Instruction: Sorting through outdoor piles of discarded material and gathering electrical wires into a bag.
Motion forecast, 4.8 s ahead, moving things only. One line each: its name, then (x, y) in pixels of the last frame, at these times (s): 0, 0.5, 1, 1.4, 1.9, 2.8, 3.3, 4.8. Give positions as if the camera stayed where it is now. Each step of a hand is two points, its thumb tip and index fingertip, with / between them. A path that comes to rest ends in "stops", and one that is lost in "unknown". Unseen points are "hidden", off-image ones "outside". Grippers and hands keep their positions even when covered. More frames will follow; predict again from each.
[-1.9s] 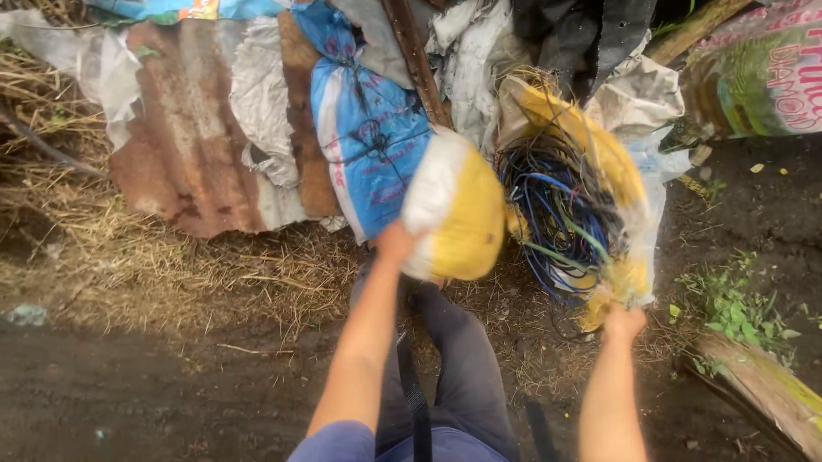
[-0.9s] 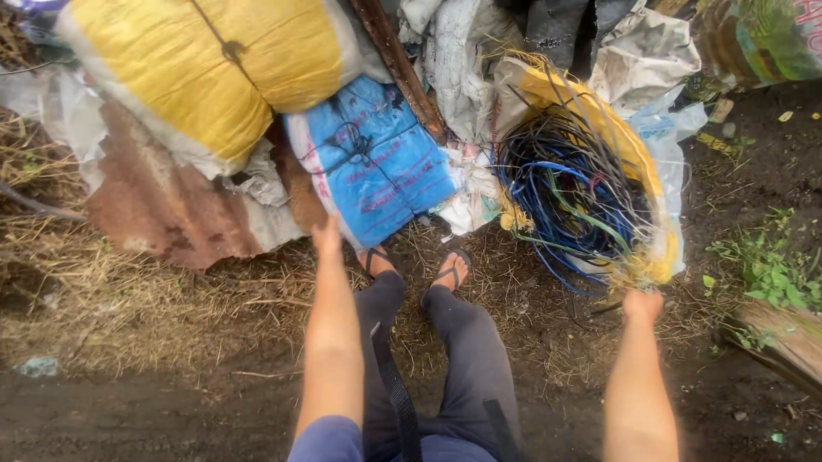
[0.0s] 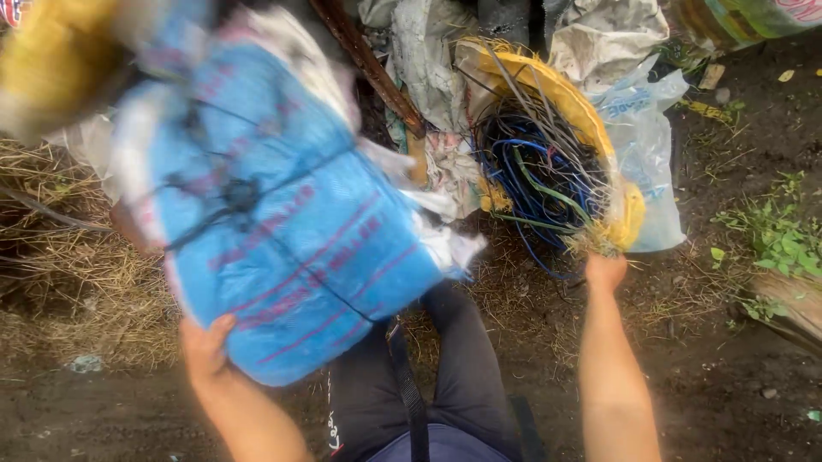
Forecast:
blue tied sack bundle: (270, 205) (197, 64) (261, 62) stops
yellow sack of coiled wires: (552, 154) (558, 159) (562, 167) (574, 182) (573, 171) (566, 166) (553, 177) (553, 186)
pole wrapped in yellow tape: (416, 157) (416, 157) (416, 157) (416, 157) (426, 149) (487, 226) (466, 69) (379, 148)
left hand: (231, 315)/(209, 274) (269, 129)/(272, 141) (404, 262)/(403, 265) (408, 227)/(398, 220) (440, 169)/(425, 162) (524, 287)/(534, 289) (467, 106)/(488, 117) (500, 166)/(496, 128)
right hand: (590, 236)/(603, 239) (600, 239)/(615, 240) (611, 253)/(616, 244) (617, 257)/(625, 258) (607, 233)/(617, 230) (590, 224)/(600, 234) (580, 228)/(591, 237) (573, 258)/(586, 255)

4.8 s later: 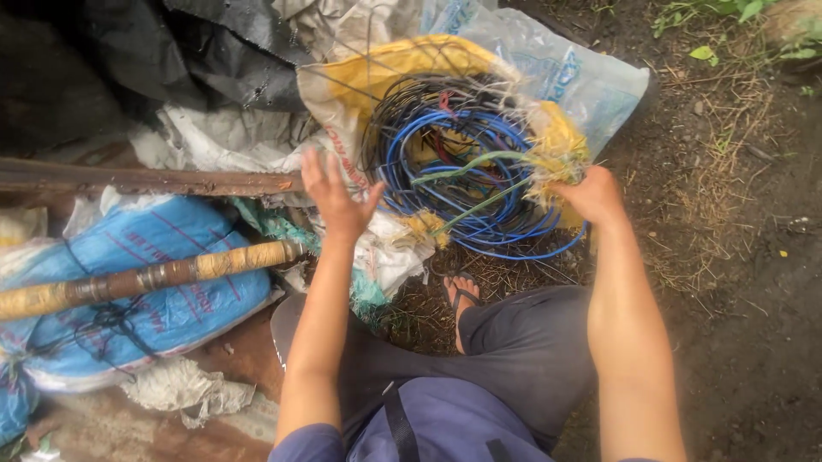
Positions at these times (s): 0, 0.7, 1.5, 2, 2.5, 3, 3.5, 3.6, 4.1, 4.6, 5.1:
yellow sack of coiled wires: (456, 148) (426, 174) (431, 182) (468, 146) (539, 115) (376, 167) (386, 198) (384, 197) (388, 199) (380, 201) (389, 195)
left hand: (376, 179)/(323, 151) (390, 175)/(383, 150) (427, 201)/(432, 187) (344, 257)/(317, 240) (358, 166)/(338, 148) (307, 260)/(302, 258) (360, 242)/(353, 247) (372, 236)/(365, 240) (404, 244)/(396, 219) (287, 223)/(293, 236) (364, 221)/(359, 217)
right hand: (549, 186)/(562, 172) (471, 232)/(518, 155) (469, 217)/(491, 159) (531, 180)/(554, 150) (701, 140)/(763, 47) (480, 139)/(477, 118) (407, 249)/(395, 211) (394, 267)/(381, 220) (389, 249)/(401, 217) (381, 271)/(396, 221) (368, 248)/(373, 230)

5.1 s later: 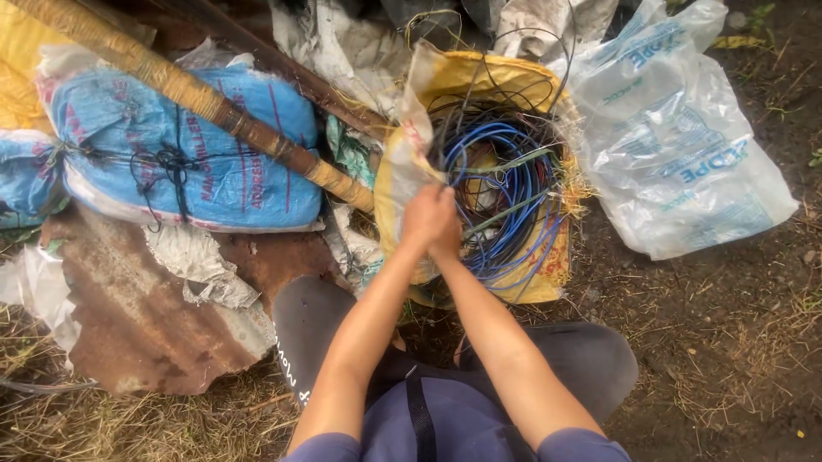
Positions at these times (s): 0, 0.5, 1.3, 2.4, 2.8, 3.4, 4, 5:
yellow sack of coiled wires: (478, 177) (477, 176) (648, 201) (650, 194) (628, 177) (510, 106) (468, 123) (476, 136)
pole wrapped in yellow tape: (205, 103) (205, 103) (205, 103) (203, 76) (228, 95) (257, 103) (226, 96) (226, 96)
crumpled white and teal sack scrap: hidden hidden (435, 215) (420, 233) (417, 227) (363, 272) stops
left hand: (448, 189)/(442, 183) (407, 213)/(380, 206) (470, 242)/(444, 225) (373, 199)/(365, 165) (431, 272)/(424, 271) (400, 248)/(393, 222) (386, 266)/(364, 241) outside
right hand: (425, 217)/(438, 202) (443, 214)/(456, 208) (688, 221)/(666, 205) (693, 221)/(674, 209) (671, 201)/(649, 189) (480, 136)/(490, 127) (400, 187)/(438, 150) (554, 386)/(547, 321)

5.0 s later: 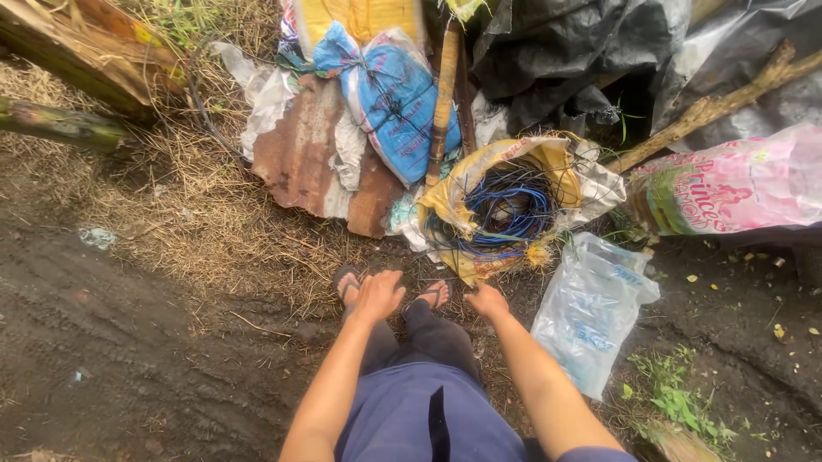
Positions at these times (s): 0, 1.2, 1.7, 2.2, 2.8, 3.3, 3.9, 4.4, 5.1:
rusty corrugated metal sheet: (306, 154) (306, 154) (306, 154) (306, 154) (306, 154) (312, 138) (318, 130) (376, 169) (380, 173)
printed hog feed sack: (293, 45) (293, 45) (293, 45) (293, 45) (293, 45) (293, 45) (293, 45) (327, 111) (325, 99)
left hand: (404, 289)/(402, 272) (265, 254)/(264, 238) (294, 234)/(294, 219) (284, 218)/(276, 187) (254, 172)/(251, 164) (276, 146)/(276, 141) (316, 141)/(306, 149) (301, 181)/(299, 169) (330, 153)/(336, 146)
right hand: (464, 296)/(477, 280) (408, 305)/(422, 308) (401, 260)/(412, 259) (406, 302)/(420, 305) (308, 219)/(318, 218) (284, 199)/(296, 188) (312, 185)/(317, 191) (377, 203)/(379, 207) (388, 205)/(390, 221)

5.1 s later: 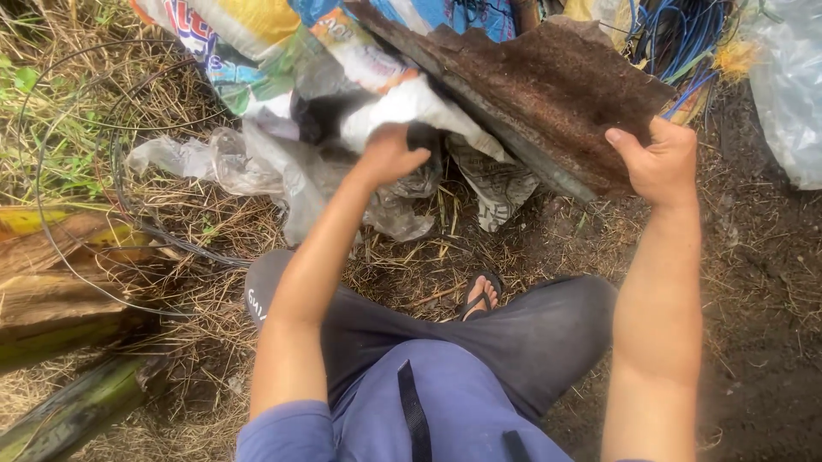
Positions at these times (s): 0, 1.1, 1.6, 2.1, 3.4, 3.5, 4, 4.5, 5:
rusty corrugated metal sheet: (539, 103) (485, 140) (404, 198) (409, 202) (417, 228) stops
printed hog feed sack: (347, 83) (232, 108) stops
dirty translucent plastic sheet: (283, 177) (208, 202) (202, 216) (202, 216) outside outside (397, 151) (488, 150) (561, 76)
loop of black wire: (122, 193) (122, 193) (122, 193) (38, 157) hidden hidden hidden hidden hidden
left hand: (426, 150)/(418, 136) (240, 259)/(236, 228) (98, 214)/(11, 223) (134, 189)/(70, 181) unknown
right hand: (612, 133)/(642, 153) (558, 204)/(578, 220) (454, 296)/(441, 283) (447, 299)/(427, 273) (551, 356)/(558, 292) (546, 370)/(537, 309) (513, 296)/(530, 212) (788, 98)/(769, 96) outside/(714, 156)

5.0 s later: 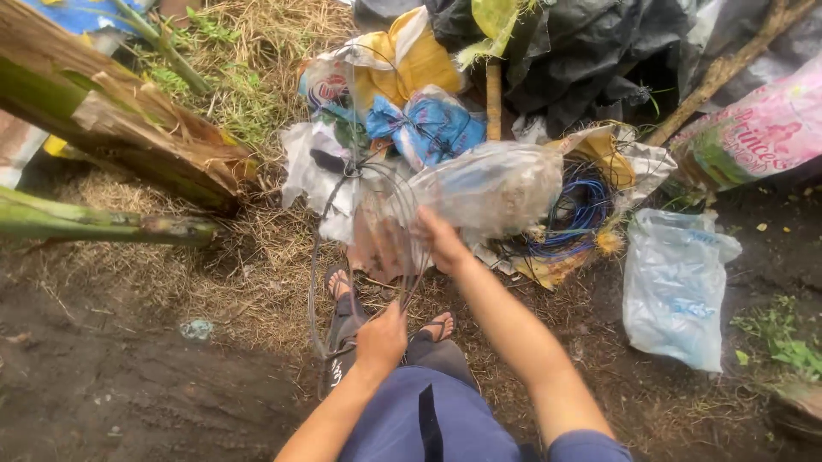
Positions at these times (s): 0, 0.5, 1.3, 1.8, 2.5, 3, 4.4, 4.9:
loop of black wire: (370, 250) (417, 256) (453, 280) (385, 238) (434, 306) (462, 458) (591, 439) (604, 343)
left hand: (403, 314)/(400, 307) (448, 365)/(444, 327) (412, 188)/(423, 168) (304, 156)/(315, 161) (361, 193)/(365, 207) (382, 405)/(381, 425) (541, 453)/(561, 435) (571, 362)/(579, 353)
right hand: (425, 208)/(416, 208) (471, 263)/(457, 271) (489, 344)/(483, 355) (439, 301)/(441, 305) (498, 362)/(494, 373) outside (596, 434)/(614, 428) (619, 367)/(622, 357)

